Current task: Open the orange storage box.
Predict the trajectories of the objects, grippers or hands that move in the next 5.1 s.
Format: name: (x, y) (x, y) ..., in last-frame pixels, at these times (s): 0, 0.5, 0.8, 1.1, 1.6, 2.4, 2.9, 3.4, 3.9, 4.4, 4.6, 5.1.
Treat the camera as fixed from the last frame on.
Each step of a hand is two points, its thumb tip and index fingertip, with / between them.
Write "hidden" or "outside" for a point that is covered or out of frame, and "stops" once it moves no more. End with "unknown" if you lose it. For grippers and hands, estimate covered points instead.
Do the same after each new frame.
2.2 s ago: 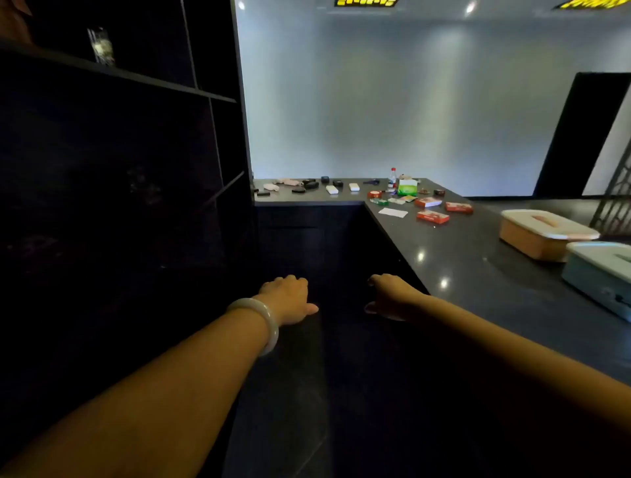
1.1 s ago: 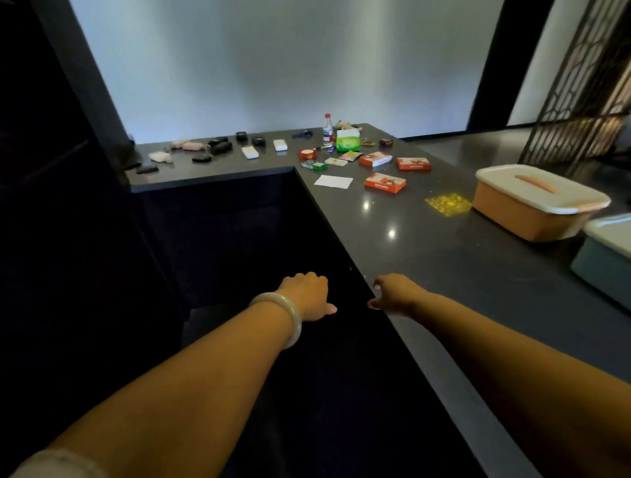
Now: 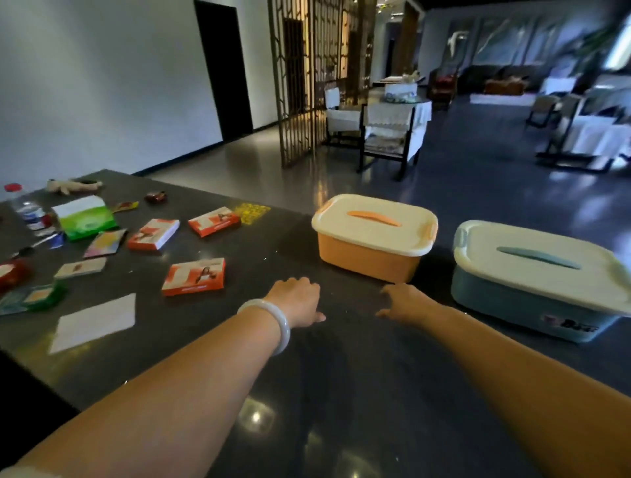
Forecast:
orange storage box: (370, 250) (370, 250) (370, 250) (366, 258) (361, 269) (306, 348) (242, 420) (227, 439) (234, 444) stops
cream lid with orange handle: (375, 222) (375, 222) (375, 222) (374, 222) (366, 229) (304, 292) (217, 355) (192, 371) (182, 375) stops
left hand: (324, 312)/(312, 292) (337, 236)/(331, 225) (341, 214)/(333, 205) (345, 212)/(330, 195) (319, 214)/(317, 203) (247, 274)/(245, 251) (172, 321)/(176, 291) (181, 344)/(185, 299) (250, 406)/(277, 356) stops
right hand: (374, 315)/(382, 289) (404, 247)/(411, 244) (396, 228)/(418, 216) (409, 221)/(438, 214) (417, 231)/(429, 231) (382, 304)/(389, 289) (316, 375)/(334, 353) (303, 391)/(317, 406) (308, 392)/(318, 423) (318, 394)/(319, 423) (328, 390)/(316, 428) (333, 399)/(313, 421)

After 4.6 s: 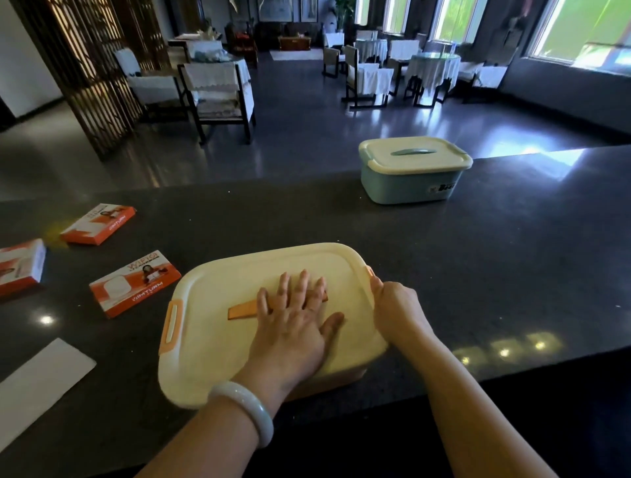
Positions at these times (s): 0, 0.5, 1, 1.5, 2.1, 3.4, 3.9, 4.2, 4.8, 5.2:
cream lid with orange handle: (274, 315) (274, 315) (274, 315) (274, 315) (274, 315) (282, 310) (344, 264) (435, 250) (459, 299) (452, 308)
left hand: (339, 307)/(323, 271) (339, 309)/(324, 271) (231, 308)/(204, 268) (196, 319)/(170, 321) (173, 319)/(166, 352) (208, 311)/(179, 281) (282, 261)/(247, 232) (391, 235)/(358, 200) (432, 290)/(397, 262) (433, 301)/(396, 270)
right hand: (375, 271)/(374, 305) (378, 277)/(368, 303) (248, 300)/(260, 265) (207, 308)/(216, 274) (206, 306)/(216, 272) (344, 285)/(363, 254) (410, 240)/(422, 210) (504, 235)/(515, 213) (527, 285)/(534, 265) (521, 289)/(531, 271)

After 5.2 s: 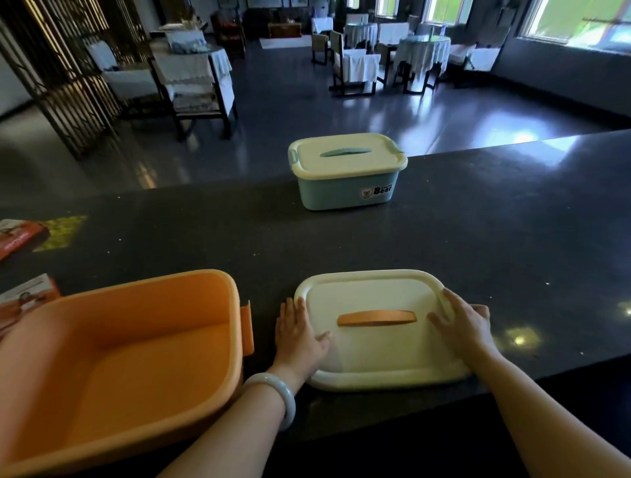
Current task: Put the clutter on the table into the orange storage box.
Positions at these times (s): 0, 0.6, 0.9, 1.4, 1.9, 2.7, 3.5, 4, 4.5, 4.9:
orange storage box: (118, 373) (118, 373) (162, 358) (156, 350) (130, 350) (123, 337) (132, 329) (110, 329) stops
left hand: (332, 328)/(298, 292) (296, 301)/(288, 264) (118, 351)/(87, 318) (75, 383)/(77, 360) (30, 379)/outside outside outside outside outside outside
right hand: (432, 312)/(448, 289) (305, 273)/(316, 256) (201, 297)/(213, 268) (199, 306)/(216, 265) (186, 322)/(211, 303) (136, 290)/(156, 281) (134, 283)/(168, 271) outside outside outside

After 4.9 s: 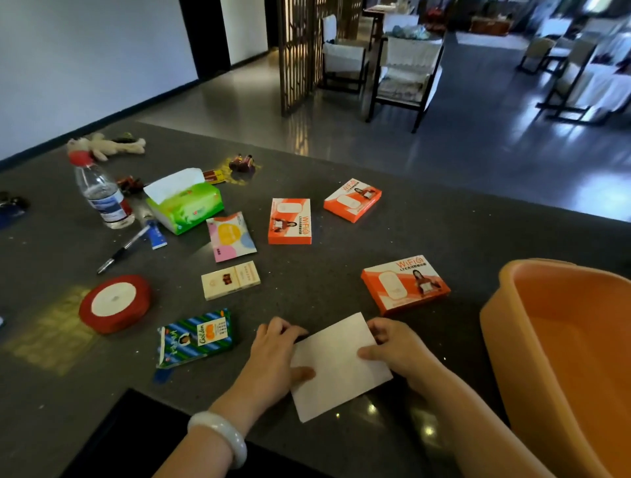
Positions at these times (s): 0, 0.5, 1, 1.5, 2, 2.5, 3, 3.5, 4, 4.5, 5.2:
white paper sheet: (340, 365) (426, 318) (581, 306) (575, 333) (536, 350) (506, 354) (505, 360) (509, 361) (509, 357) (504, 354) (520, 371)
orange and white WiFi box: (405, 283) (405, 283) (413, 282) (460, 228) (558, 267) (546, 270) (550, 272) (551, 270) (551, 271) (551, 270) (572, 270)
left hand: (317, 365)/(313, 326) (373, 286)/(376, 295) (416, 315)/(394, 255) (478, 268)/(428, 204) (559, 308)/(534, 224) (545, 308)/(519, 228) (548, 308)/(520, 229) (549, 308)/(520, 226) (548, 307)/(518, 227) (549, 305)/(520, 227) (572, 308)/(542, 223)
right hand: (356, 350)/(357, 326) (452, 302)/(463, 277) outside outside (595, 341)/(595, 331) (568, 346)/(574, 335) (560, 345)/(574, 327) (555, 353)/(562, 314) (543, 357)/(560, 322) (541, 357)/(561, 323) outside

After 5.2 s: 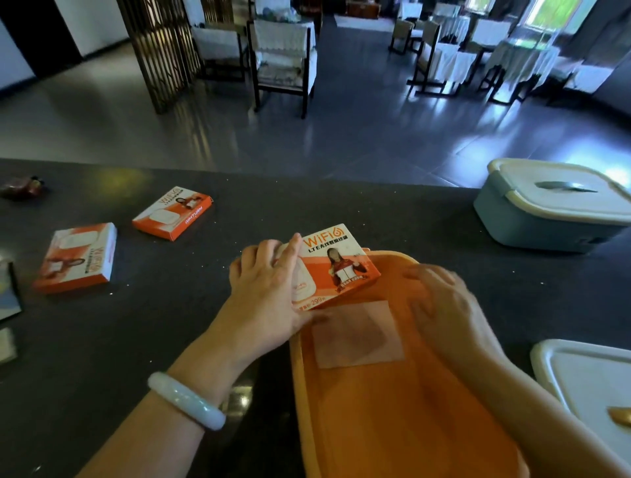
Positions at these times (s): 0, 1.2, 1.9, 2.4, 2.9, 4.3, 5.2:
orange and white WiFi box: (330, 268) (376, 323) (376, 326) (377, 327) (357, 344) stops
orange and white WiFi box: (79, 256) (79, 256) (79, 256) (79, 256) (79, 256) (80, 254) (114, 270)
orange and white WiFi box: (173, 212) (173, 212) (173, 212) (173, 212) (173, 212) (172, 211) (191, 250)
left hand: (334, 309)/(301, 222) (359, 337)/(358, 287) (347, 343)/(355, 291) (346, 345)/(355, 291) (360, 312)/(372, 285) (90, 256)/(46, 234) (121, 275)/(90, 239)
right hand: (414, 295)/(405, 267) (424, 291)/(428, 255) (424, 292)/(430, 255) (422, 292)/(428, 255) (422, 286)/(425, 253) (133, 234)/(154, 199) (163, 272)/(169, 226)

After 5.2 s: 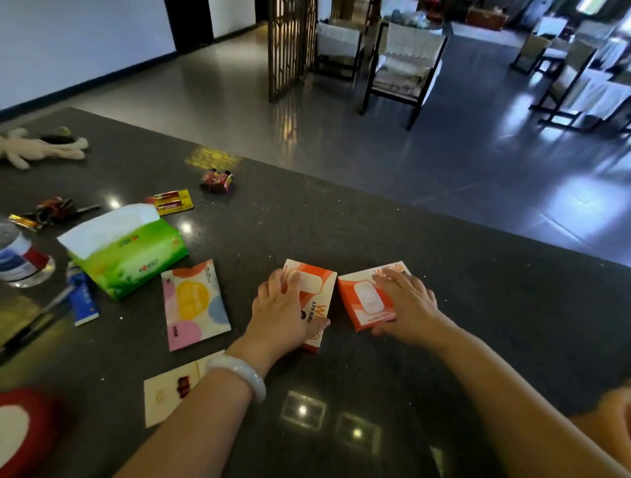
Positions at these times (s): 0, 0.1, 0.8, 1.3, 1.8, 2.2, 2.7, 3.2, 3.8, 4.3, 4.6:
orange and white WiFi box: (307, 301) (307, 301) (312, 304) (445, 322) outside outside outside stops
orange and white WiFi box: (376, 294) (375, 294) (403, 329) (618, 348) outside outside outside outside outside outside outside
left hand: (328, 317)/(297, 264) (328, 317)/(294, 262) (335, 334)/(288, 269) (461, 351)/(407, 258) outside outside outside stops
right hand: (369, 325)/(375, 268) (377, 330)/(369, 264) (394, 363)/(406, 290) (596, 396)/outside outside outside outside outside outside outside outside

